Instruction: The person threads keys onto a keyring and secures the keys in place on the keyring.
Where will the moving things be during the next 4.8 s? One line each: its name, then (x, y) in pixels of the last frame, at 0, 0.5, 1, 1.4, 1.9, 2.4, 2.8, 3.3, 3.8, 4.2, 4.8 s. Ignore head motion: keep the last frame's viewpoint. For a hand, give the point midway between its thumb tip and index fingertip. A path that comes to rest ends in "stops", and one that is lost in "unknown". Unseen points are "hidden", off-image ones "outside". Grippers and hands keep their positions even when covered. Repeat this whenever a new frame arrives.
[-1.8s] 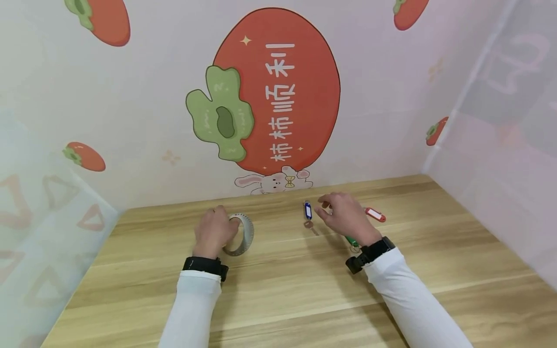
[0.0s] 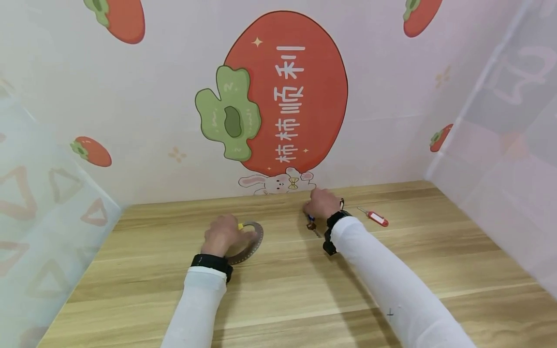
metal key organizer ring with yellow handle: (246, 241) (250, 242) (254, 237) (254, 237) (255, 239) (256, 239) (260, 230) (269, 216) (274, 213) stops
left hand: (241, 240) (246, 246) (247, 240) (249, 242) (252, 243) (252, 248) (256, 231) (264, 216) (268, 213) (269, 213) (265, 210)

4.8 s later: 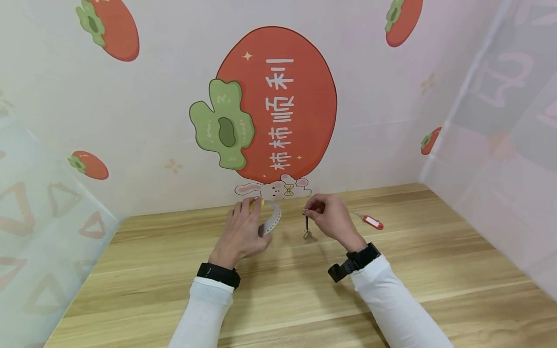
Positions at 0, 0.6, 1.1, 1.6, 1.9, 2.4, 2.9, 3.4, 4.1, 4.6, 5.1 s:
key with blue tag: (307, 227) (306, 225) (305, 224) (306, 225) (305, 224) (308, 221) (306, 223) (308, 222) (301, 224) (302, 219) (301, 218)

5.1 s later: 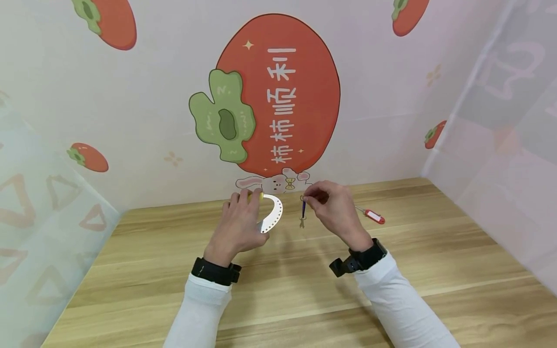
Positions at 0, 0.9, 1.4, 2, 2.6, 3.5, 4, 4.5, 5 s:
metal key organizer ring with yellow handle: (268, 212) (271, 210) (271, 210) (279, 214) stops
key with blue tag: (303, 213) (302, 220) (298, 220) (299, 224) (299, 225) (296, 228) (292, 225) (290, 226) (293, 220)
left hand: (260, 213) (262, 209) (264, 210) (272, 214) stops
right hand: (301, 198) (299, 202) (297, 205) (295, 207) (294, 210) (293, 211) (289, 206) stops

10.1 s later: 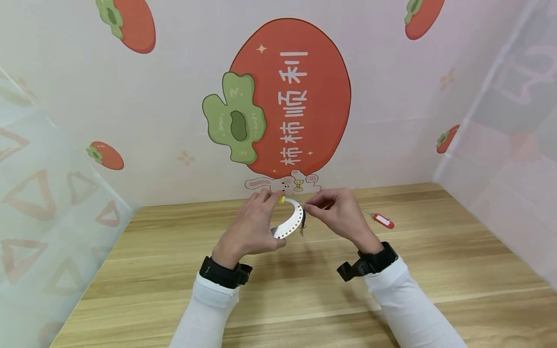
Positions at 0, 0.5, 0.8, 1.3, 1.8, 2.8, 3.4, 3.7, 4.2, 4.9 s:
key with blue tag: (304, 222) (308, 228) (307, 232) (305, 229) (306, 230) (301, 220) (305, 225) (308, 235) stops

